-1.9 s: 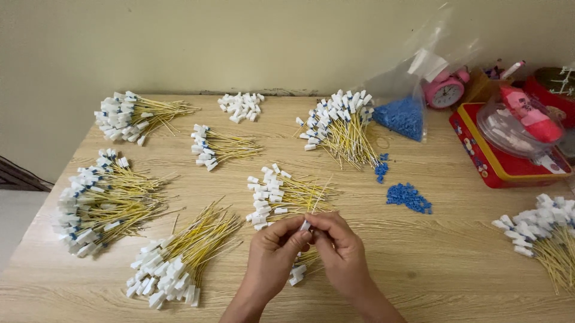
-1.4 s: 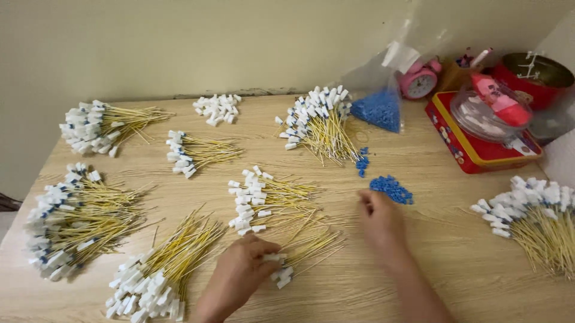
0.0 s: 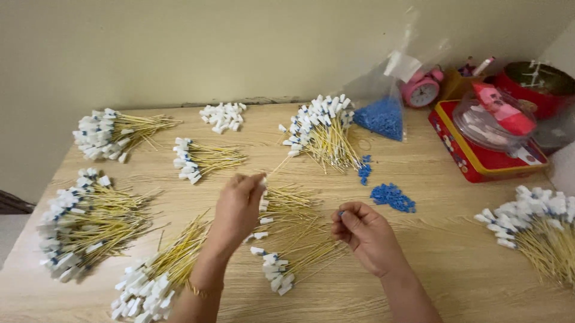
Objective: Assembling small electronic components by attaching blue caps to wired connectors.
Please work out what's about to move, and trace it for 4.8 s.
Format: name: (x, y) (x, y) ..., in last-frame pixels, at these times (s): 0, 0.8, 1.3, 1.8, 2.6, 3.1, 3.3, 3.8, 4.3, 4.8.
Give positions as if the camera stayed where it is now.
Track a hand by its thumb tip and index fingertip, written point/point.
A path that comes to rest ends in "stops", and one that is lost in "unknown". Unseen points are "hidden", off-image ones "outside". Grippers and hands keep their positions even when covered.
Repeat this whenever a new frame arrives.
white connector with yellow wires: (272, 172) (298, 219) (297, 222) (300, 225) hidden hidden hidden hidden hidden hidden
small blue cap: hidden hidden hidden hidden hidden hidden (365, 212) (362, 213) (350, 215) (335, 217)
left hand: (264, 184)/(264, 174) (296, 239)/(303, 224) (296, 238)/(298, 221) (297, 240)/(302, 226) (272, 255)/(275, 243) (259, 192)/(261, 185) (259, 202)/(261, 190) (263, 208)/(263, 200) (256, 209)/(255, 204) (259, 213)/(255, 206)
right hand: (349, 214)/(342, 211) (303, 228)/(297, 223) (302, 234)/(294, 220) (301, 240)/(295, 227) (378, 213)/(379, 206) (379, 212)/(384, 213) (379, 213)/(385, 213) (361, 219)/(366, 210) (369, 218)/(369, 211) (368, 221)/(374, 218)

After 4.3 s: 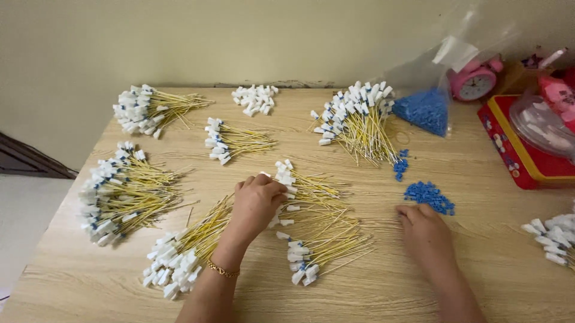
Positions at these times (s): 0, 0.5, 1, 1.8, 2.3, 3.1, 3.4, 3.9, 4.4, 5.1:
white connector with yellow wires: hidden hidden (313, 190) (333, 211) (331, 213) (309, 248) hidden hidden hidden hidden
small blue cap: (380, 212) (365, 213) (349, 214) hidden hidden hidden hidden hidden hidden hidden
left hand: (284, 198)/(283, 192) (287, 201)/(284, 194) (296, 204)/(302, 196) (325, 232)/(328, 219) (322, 233)/(326, 219) (304, 259)/(308, 244) (283, 223)/(284, 217) (292, 213)/(292, 206) (289, 211)/(289, 201) (312, 226)/(317, 210)
right hand: (401, 217)/(401, 209) (399, 220)/(406, 217) (348, 222)/(346, 212) (334, 226)/(329, 221) (331, 231)/(323, 221) (409, 200)/(412, 192) (403, 199)/(405, 193) (398, 201)/(399, 200) (357, 212)/(347, 206) (323, 220)/(317, 213)

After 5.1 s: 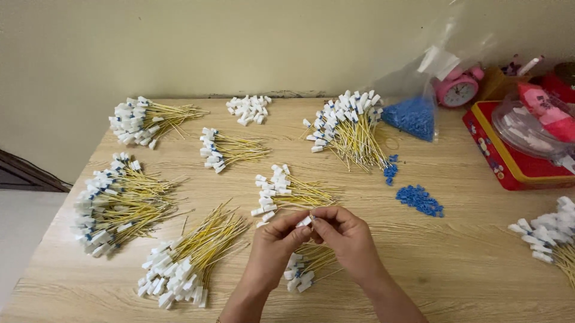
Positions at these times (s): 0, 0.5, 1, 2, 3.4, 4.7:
white connector with yellow wires: (306, 221) (307, 222) (314, 224) (314, 227) (296, 243) hidden
left hand: (307, 230)/(311, 213) (309, 232)/(307, 215) (315, 234)/(315, 220) (317, 235)/(320, 221) (289, 254)/(289, 241) (264, 230)/(261, 223)
right hand: (318, 223)/(312, 216) (317, 225)/(311, 216) (325, 223)/(318, 216) (325, 225)/(318, 218) (410, 211)/(409, 205) (395, 223)/(400, 220)

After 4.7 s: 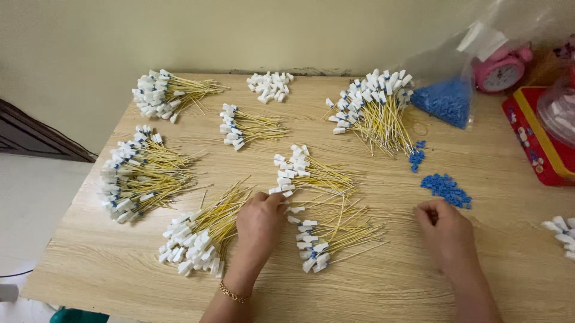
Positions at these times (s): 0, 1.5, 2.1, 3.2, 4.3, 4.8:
white connector with yellow wires: (295, 203) (322, 214) (322, 224) hidden hidden hidden
left hand: (284, 206)/(281, 199) (316, 236)/(315, 220) (318, 239)/(319, 222) (283, 224)/(295, 203) (311, 234)/(315, 222) (319, 240)/(323, 230)
right hand: (418, 212)/(425, 209) (324, 225)/(320, 220) (328, 239)/(318, 226) (430, 202)/(436, 201) (321, 234)/(318, 225) (328, 236)/(321, 228)

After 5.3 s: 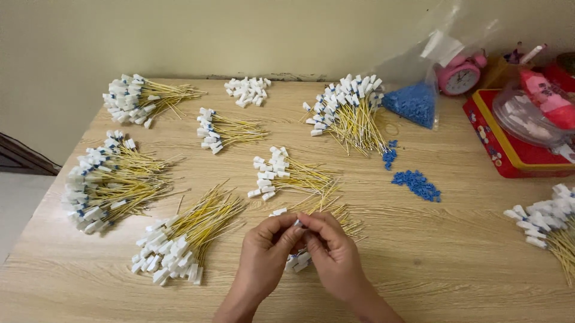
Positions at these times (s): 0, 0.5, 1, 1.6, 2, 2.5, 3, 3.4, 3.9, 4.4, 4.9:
white connector with yellow wires: (303, 219) (297, 232) hidden hidden hidden hidden hidden hidden hidden hidden hidden
white connector with yellow wires: hidden hidden hidden (285, 212) (305, 203) (304, 220) (312, 208) (315, 217) (311, 217) (310, 221) hidden
left hand: (298, 229)/(301, 218) (300, 241)/(302, 222) (273, 207)/(272, 197) (281, 215)/(278, 212) (285, 221)/(286, 203) (304, 235)/(302, 224) (295, 224)/(301, 214) (306, 233)/(312, 221) (306, 232)/(311, 222) (303, 228)/(302, 218) (270, 178)/(275, 168)
right hand: (306, 237)/(297, 219) (372, 195)/(373, 187) (398, 190)/(398, 184) (386, 192)/(391, 191) (317, 225)/(315, 218) (307, 226)/(303, 221) (315, 225)/(311, 219) (313, 224)/(309, 218) (315, 231)/(307, 219) (337, 216)/(330, 209) (384, 181)/(387, 177)

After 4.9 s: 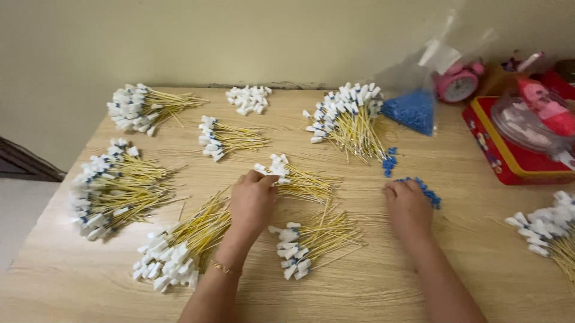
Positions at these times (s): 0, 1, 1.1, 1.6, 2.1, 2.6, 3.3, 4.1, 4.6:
white connector with yellow wires: hidden hidden (292, 186) (315, 218) (317, 220) (315, 223) hidden hidden hidden
left hand: (272, 188)/(277, 177) (286, 187)/(286, 182) (286, 185)/(285, 179) (310, 239)/(315, 224) (313, 238)/(320, 225) (309, 234)/(316, 225) (266, 212)/(265, 206) (280, 175)/(277, 173) (273, 181)/(276, 176)
right hand: (386, 189)/(389, 186) (333, 225)/(328, 219) (331, 225)/(327, 219) (316, 231)/(312, 227) (322, 232)/(315, 226) (318, 243)/(308, 226) (388, 188)/(400, 191) (390, 200)/(398, 200) (396, 202)/(398, 197)

